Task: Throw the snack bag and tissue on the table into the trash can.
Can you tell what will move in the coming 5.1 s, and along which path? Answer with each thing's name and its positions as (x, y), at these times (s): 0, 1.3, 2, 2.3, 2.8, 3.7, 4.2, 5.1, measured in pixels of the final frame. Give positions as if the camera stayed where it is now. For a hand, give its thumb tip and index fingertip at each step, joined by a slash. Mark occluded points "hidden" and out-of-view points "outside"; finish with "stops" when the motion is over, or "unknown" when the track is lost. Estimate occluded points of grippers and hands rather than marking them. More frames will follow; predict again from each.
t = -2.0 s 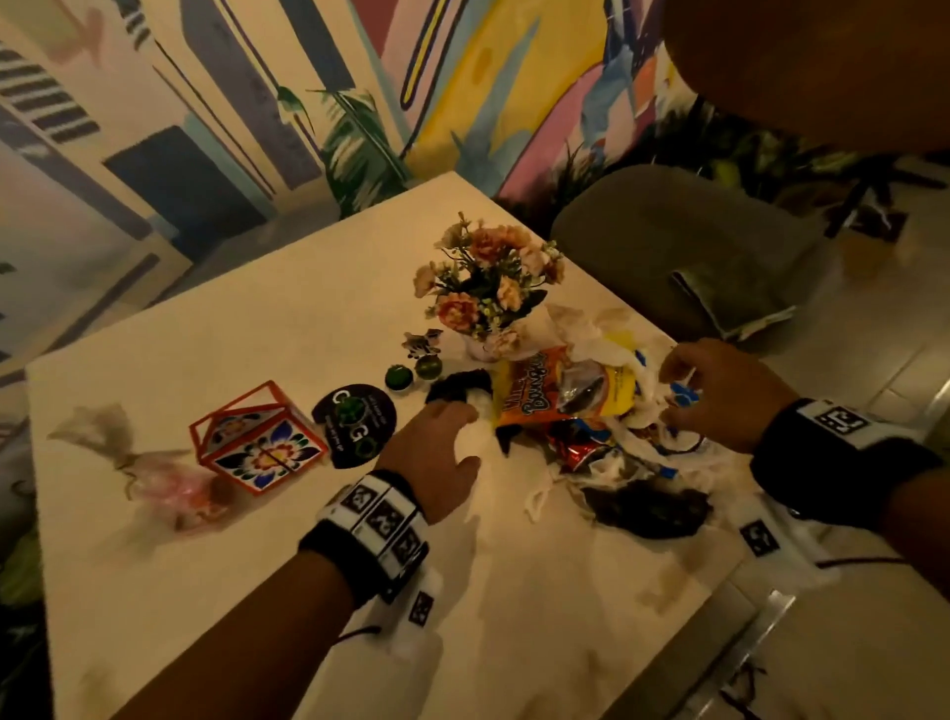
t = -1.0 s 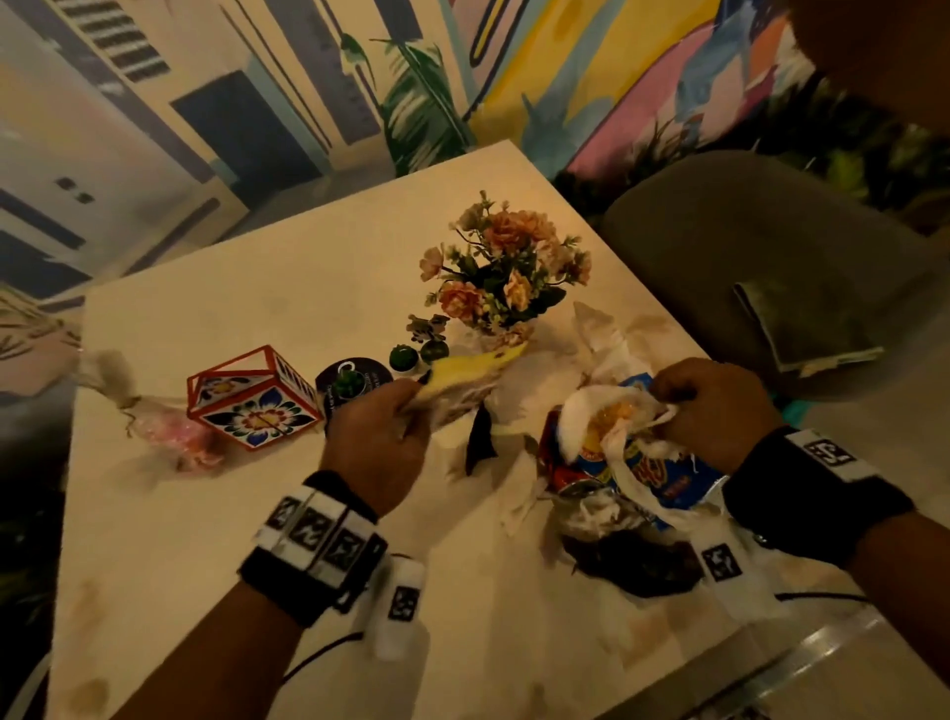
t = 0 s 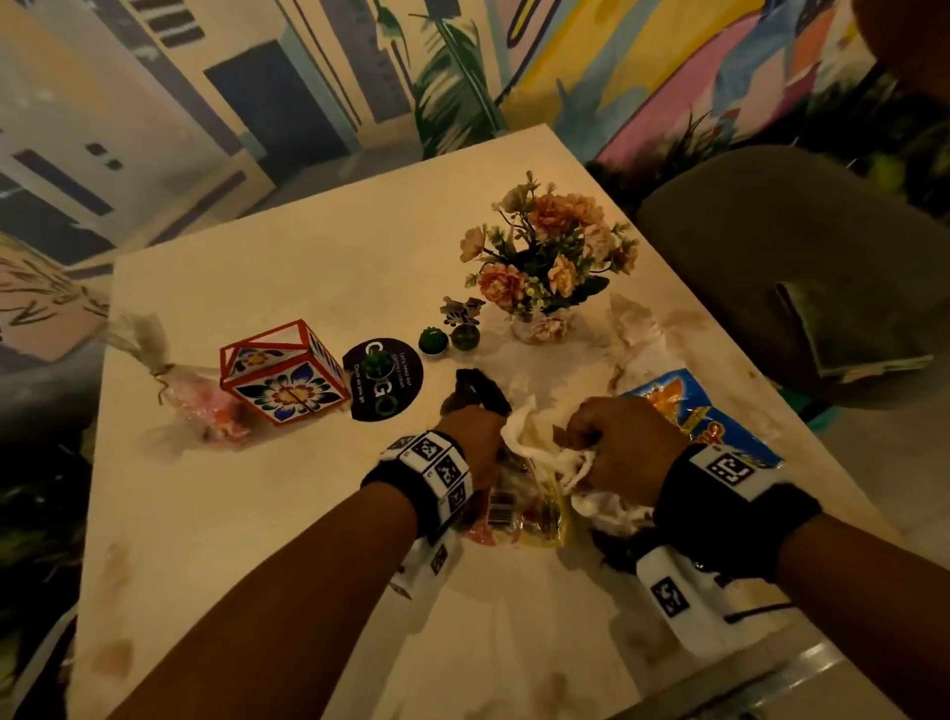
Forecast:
yellow and orange snack bag: (520, 505) (211, 521) outside outside outside (157, 633) (173, 634) (62, 658)
twisted white tissue: (543, 448) (481, 423) (251, 531) (105, 630) (84, 648) (227, 597) (244, 594) (148, 614)
small black scrap: (478, 393) (174, 484) hidden hidden hidden hidden hidden hidden
left hand: (496, 463)/(500, 430) (201, 513)/(220, 476) outside outside outside (123, 648)/(115, 641) (133, 633)/(133, 647) (1, 660)/(1, 675)
right hand: (571, 487)/(568, 451) (450, 451)/(457, 432) (133, 562)/(147, 534) outside outside (163, 628)/(173, 616) (172, 620)/(190, 609) (10, 681)/(42, 654)

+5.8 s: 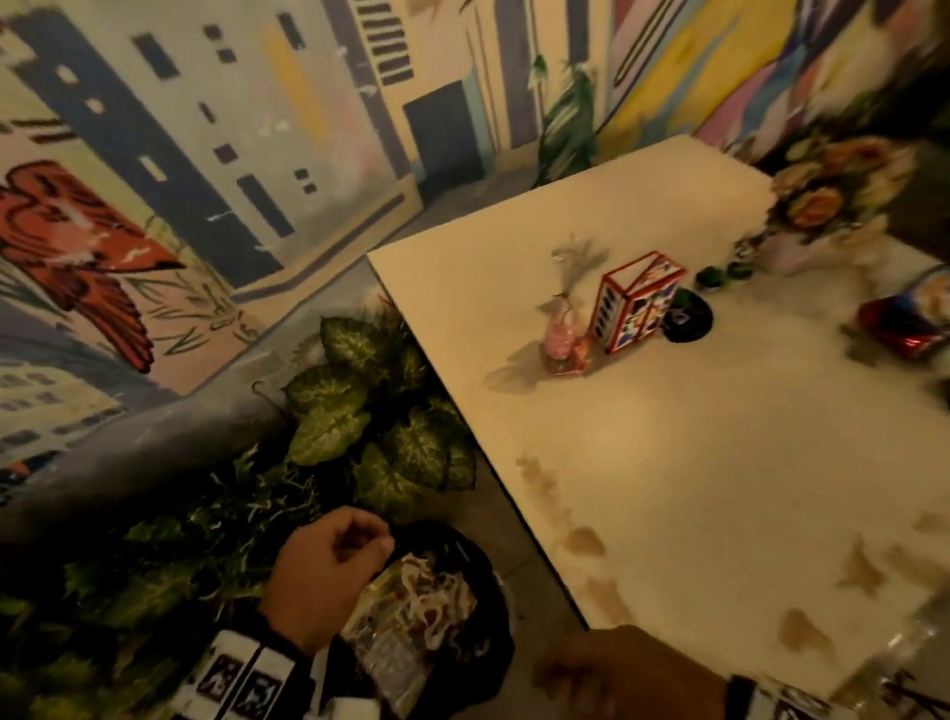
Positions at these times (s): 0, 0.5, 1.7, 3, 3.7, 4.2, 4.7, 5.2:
shiny red wrapper: (895, 327) (895, 327) (906, 324) (843, 283) (600, 405) (366, 593) (332, 664) (369, 643)
blue snack bag: (929, 300) (929, 300) (908, 314) outside (714, 310) (540, 412) (403, 517) (400, 580)
left hand: (386, 545)/(388, 541) (756, 398)/(763, 394) outside/(869, 284) (890, 312)/(812, 263) (665, 447)/(566, 381) (417, 623)/(332, 568) (387, 682)/(304, 642) (391, 650)/(339, 624)
right hand: (578, 680)/(555, 671) outside outside/(947, 289) outside (734, 310)/(714, 287) (547, 421)/(524, 401) (406, 518)/(372, 498) (412, 608)/(395, 577)

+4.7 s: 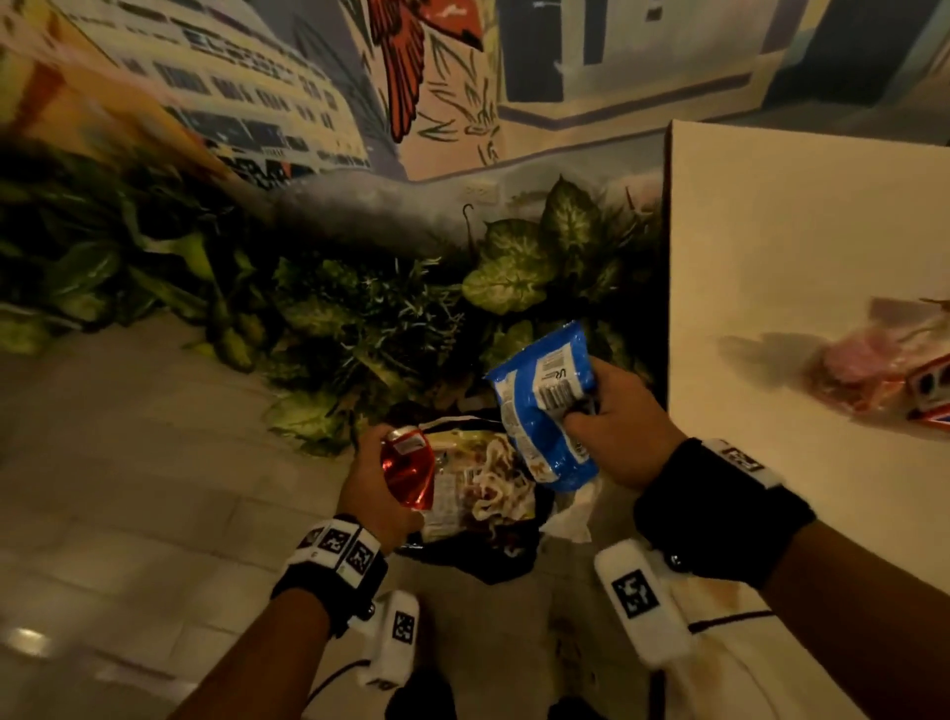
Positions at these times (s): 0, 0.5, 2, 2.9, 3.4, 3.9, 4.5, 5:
shiny red wrapper: (408, 466) (431, 470) (420, 488) stops
blue snack bag: (546, 405) (483, 446) (465, 469) stops
left hand: (438, 515)/(399, 433) (445, 490)/(420, 438) (426, 497)/(425, 480) outside outside outside outside outside
right hand: (554, 409)/(535, 367) (483, 476)/(485, 442) (417, 505)/(433, 486) outside outside outside outside outside

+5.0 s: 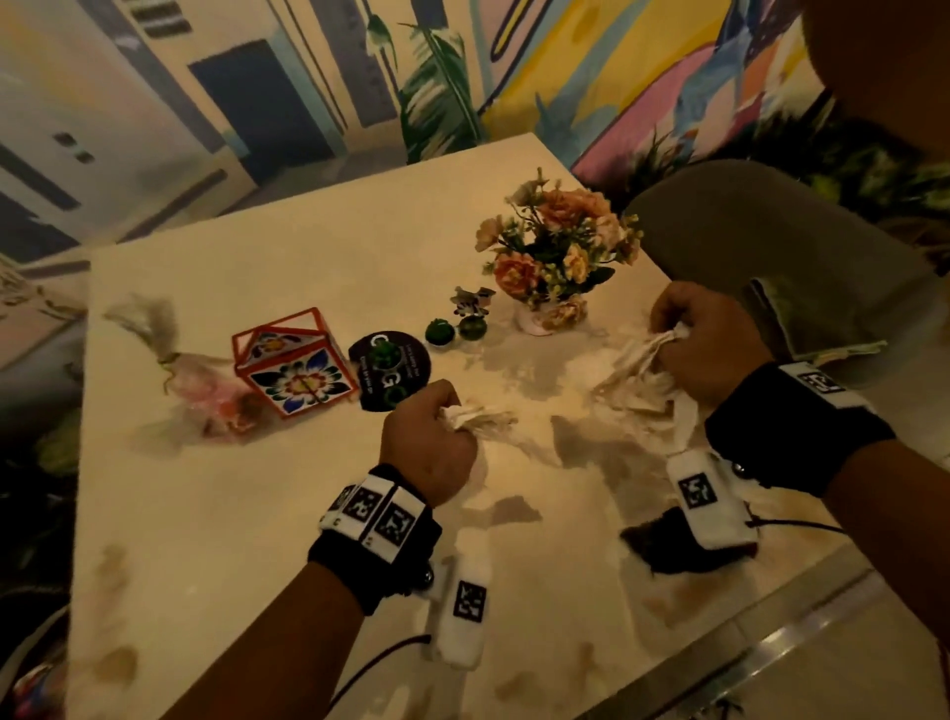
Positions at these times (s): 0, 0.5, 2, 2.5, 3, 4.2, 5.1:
small white tissue: (497, 426) (256, 485) outside (22, 669) (100, 651) outside hidden
large crumpled white tissue: (643, 386) (413, 437) outside (72, 649) (139, 626) outside hidden
left hand: (456, 431)/(452, 428) (208, 519)/(221, 470) outside (50, 665)/(20, 656) (111, 684)/(102, 668) outside (222, 571)/(244, 557)
right hand: (663, 351)/(658, 334) (455, 394)/(417, 398) outside (62, 656)/(94, 621) (120, 675)/(132, 636) outside (537, 558)/(530, 523)

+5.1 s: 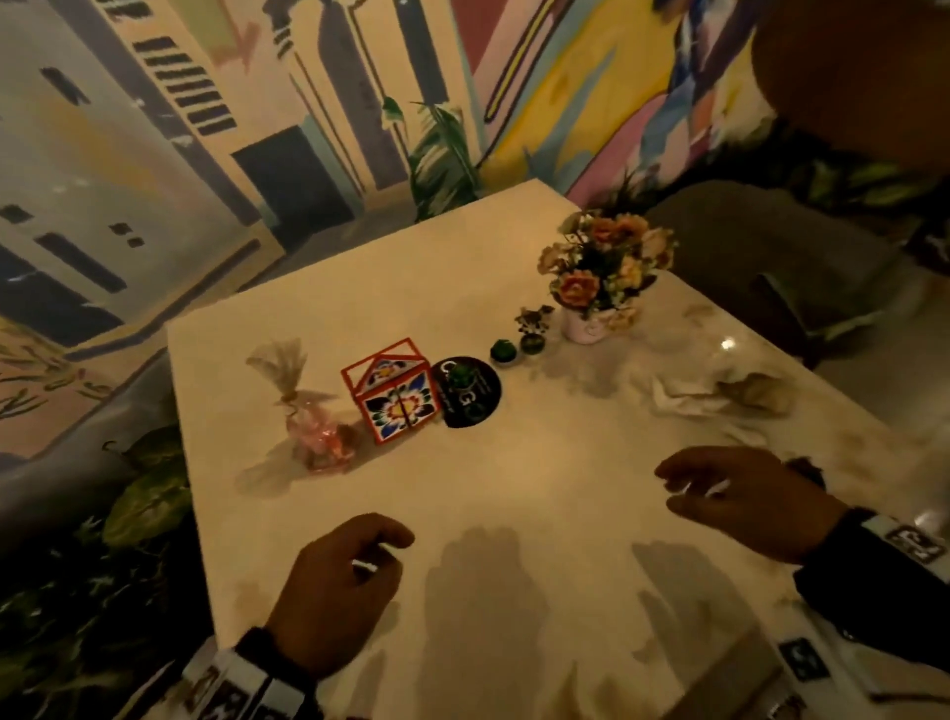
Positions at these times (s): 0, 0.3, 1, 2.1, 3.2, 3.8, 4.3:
large crumpled black scrap: (805, 472) (805, 472) (805, 472) (797, 482) (763, 465) (717, 444) (664, 427)
brown stained tissue wad: (757, 393) (757, 393) (744, 398) (761, 458) (744, 437) (782, 361) (784, 365)
white tissue scrap: (683, 395) (683, 395) hidden (719, 436) (689, 422) (651, 422) (620, 422)
left hand: (391, 568)/(415, 550) (567, 478)/(589, 444) (704, 419)/(706, 384) (806, 521)/(729, 476) (763, 496)/(715, 426) (681, 438)/(673, 422) (620, 419)/(636, 414)
right hand: (666, 513)/(653, 485) (793, 478)/(793, 429) (756, 434)/(736, 384) (782, 476)/(723, 444) (760, 459)/(750, 440) (779, 395)/(791, 380) (775, 399)/(769, 375)

